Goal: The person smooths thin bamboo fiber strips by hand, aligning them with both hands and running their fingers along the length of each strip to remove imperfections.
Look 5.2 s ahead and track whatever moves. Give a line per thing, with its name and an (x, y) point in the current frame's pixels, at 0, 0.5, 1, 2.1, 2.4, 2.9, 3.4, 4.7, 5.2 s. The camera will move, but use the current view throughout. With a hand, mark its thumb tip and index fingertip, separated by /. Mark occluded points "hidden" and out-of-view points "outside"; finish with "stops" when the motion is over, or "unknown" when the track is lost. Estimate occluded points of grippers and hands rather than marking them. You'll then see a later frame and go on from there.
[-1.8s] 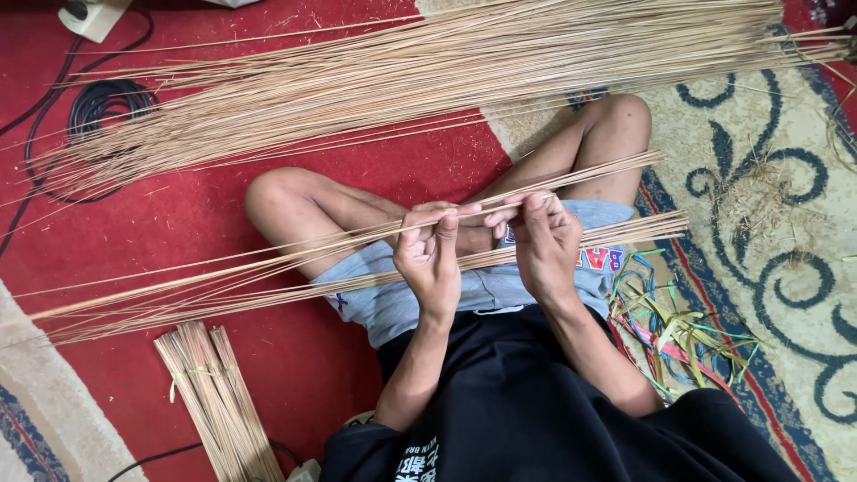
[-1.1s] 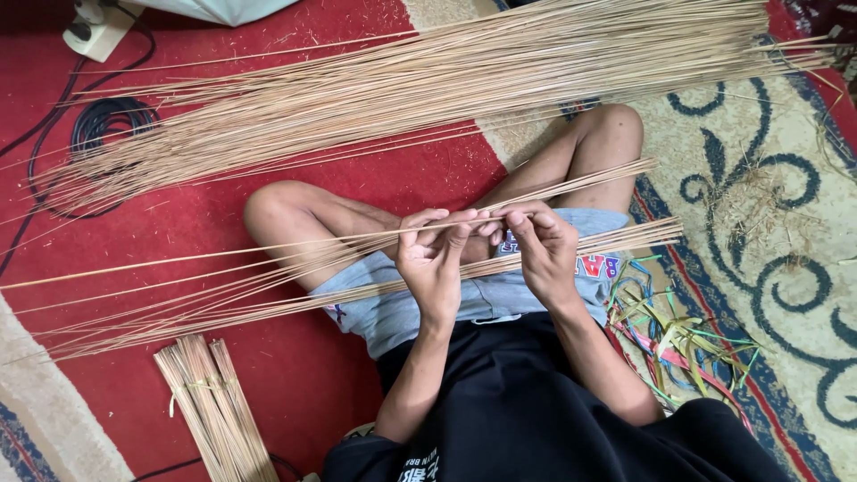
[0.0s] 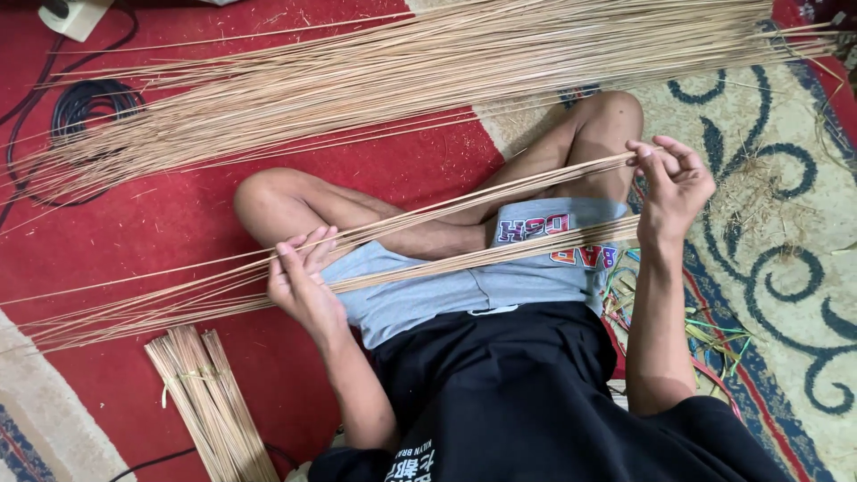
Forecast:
thin bamboo strip: hidden hidden hidden (410, 130) (397, 115) (432, 138) (567, 178) (730, 228) (719, 218)
left hand: (282, 247)/(302, 241) (327, 235)/(341, 254) (347, 235)/(333, 230) (351, 186)/(350, 180) (334, 169)/(335, 161) (303, 163)/(340, 175) (351, 198)/(382, 197) (384, 209)/(412, 202) (374, 217)/(392, 206)
right hand: (645, 149)/(659, 137) (646, 145)/(658, 135) (648, 145)/(662, 134) (477, 125)/(476, 121) (469, 97)/(469, 99) (536, 112)/(565, 95) (535, 164)/(527, 164) (470, 202)/(465, 201) (435, 212)/(430, 211)

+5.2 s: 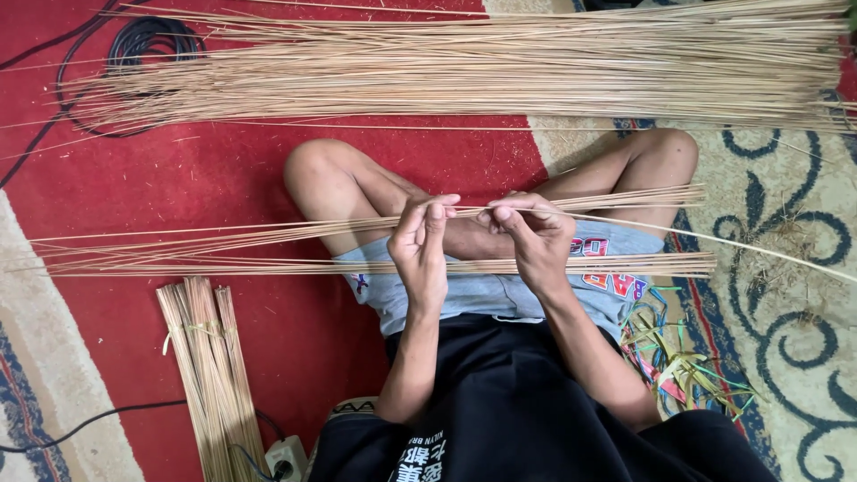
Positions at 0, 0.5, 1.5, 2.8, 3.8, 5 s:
thin bamboo strip: (797, 261) (788, 278) (800, 261) (801, 240) (796, 273) (794, 266)
left hand: (441, 201)/(459, 194) (433, 209)/(441, 212) (436, 212)/(450, 214) (446, 212)/(461, 220) (430, 205)/(443, 213) (461, 209)/(478, 212)
right hand: (495, 208)/(490, 206) (477, 214)/(471, 210) (480, 215)/(473, 212) (489, 210)/(481, 209) (479, 220)/(473, 228) (503, 211)/(493, 219)

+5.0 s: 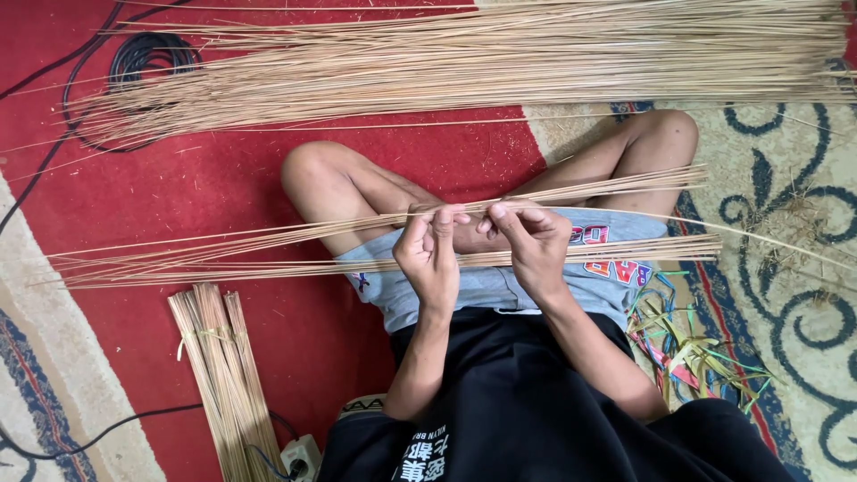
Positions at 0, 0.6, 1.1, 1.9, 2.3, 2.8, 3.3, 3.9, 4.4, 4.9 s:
thin bamboo strip: (790, 246) (772, 260) (760, 251) (785, 241) (783, 256) (775, 246) (774, 250) (758, 239) (748, 217) (754, 248)
left hand: (449, 208)/(467, 209) (424, 208)/(443, 224) (437, 206)/(454, 217) (439, 214)/(455, 227) (432, 212)/(452, 221) (435, 220)/(456, 224) (427, 222)/(451, 225) (437, 223)/(454, 221) (455, 218)/(465, 214) (440, 217)/(457, 215)
right hand: (494, 207)/(484, 215) (497, 212)/(485, 209) (483, 229)/(478, 202) (475, 227)/(465, 228) (486, 224)/(475, 235) (482, 220)/(472, 224) (481, 228)/(475, 238) (475, 218)/(464, 224) (477, 217)/(467, 222) (492, 214)/(484, 215)

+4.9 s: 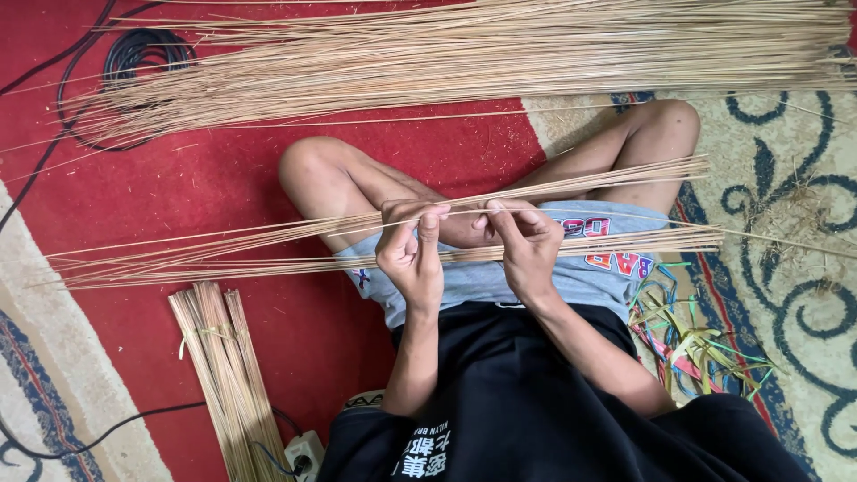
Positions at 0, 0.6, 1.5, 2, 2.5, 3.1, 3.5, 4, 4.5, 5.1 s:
thin bamboo strip: (757, 237) (751, 217) (752, 231) (745, 223) (745, 216) (743, 196) (742, 210) (736, 226) (708, 233) (691, 215)
left hand: (434, 209)/(452, 208) (433, 210)/(455, 213) (424, 215)/(446, 218) (427, 216)/(450, 218) (434, 214)/(455, 217) (447, 222)/(463, 220) (440, 220)/(457, 215) (433, 212)/(453, 209) (462, 202)/(457, 204) (436, 172)/(460, 174)
right hand: (490, 206)/(481, 207) (477, 211)/(475, 206) (472, 225)/(466, 208) (476, 222)/(473, 209) (478, 219)/(475, 209) (492, 214)/(490, 214) (485, 220)/(487, 218) (479, 224)/(481, 224) (482, 224)/(482, 222) (492, 238)/(494, 243)

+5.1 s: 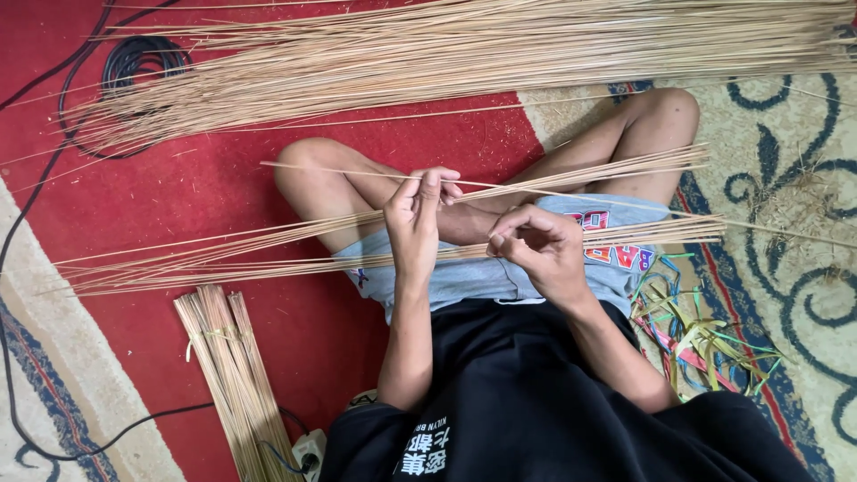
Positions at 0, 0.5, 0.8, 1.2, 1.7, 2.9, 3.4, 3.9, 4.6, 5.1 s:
thin bamboo strip: (690, 214) (646, 186) (641, 203) (631, 214) (647, 184) (638, 182) (620, 189) (616, 194) (591, 199) (550, 192)
left hand: (434, 173)/(457, 175) (378, 172)/(402, 171) (386, 179)/(412, 181) (386, 184)/(414, 186) (428, 194)/(441, 203) (427, 205)/(447, 205) (434, 206)/(455, 207) (442, 199)/(463, 198) (453, 199)/(476, 198) (434, 203)/(455, 198)
right hand: (490, 239)/(492, 244) (762, 219)/(761, 231) (575, 180)/(600, 135) (498, 216)/(471, 198) (548, 182)/(531, 185) (507, 194)/(490, 190) (515, 198)/(505, 196) (536, 190)/(529, 179) (519, 196)/(518, 177) (537, 184)/(534, 164)

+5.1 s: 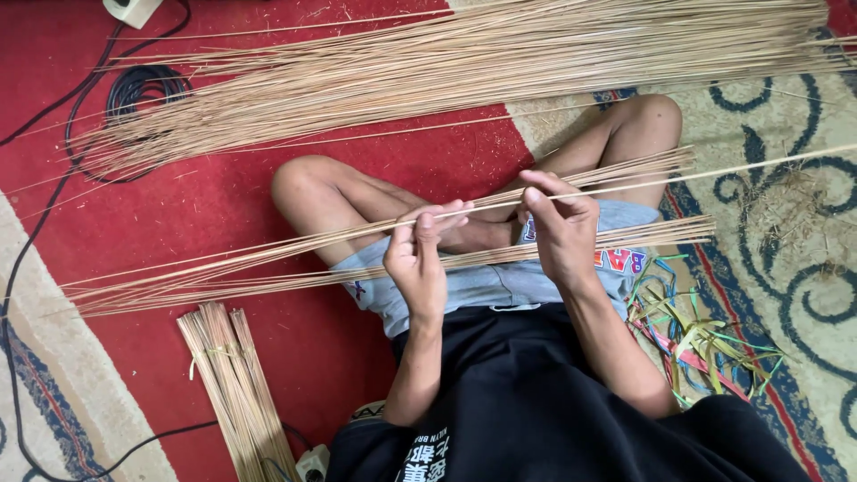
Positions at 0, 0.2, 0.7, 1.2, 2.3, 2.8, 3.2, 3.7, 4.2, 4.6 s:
thin bamboo strip: (536, 199) (522, 201) (495, 207) (482, 212) (458, 209) (448, 211) (432, 219) (397, 225) (397, 231) (398, 278)
left hand: (423, 214)/(443, 209) (415, 214)/(438, 209) (427, 211)/(450, 207) (411, 214)/(432, 214) (429, 207)/(446, 203) (426, 210)/(443, 205) (420, 213)/(438, 214) (419, 213)/(438, 212) (421, 219)/(443, 219) (479, 241)/(495, 244)
right hand: (524, 192)/(520, 173) (528, 191)/(526, 173) (514, 198)/(513, 182) (522, 204)/(519, 192) (526, 197)/(522, 183) (527, 193)/(521, 177) (521, 204)/(518, 197) (523, 197)/(523, 182) (519, 215)/(517, 200) (536, 196)/(529, 209)

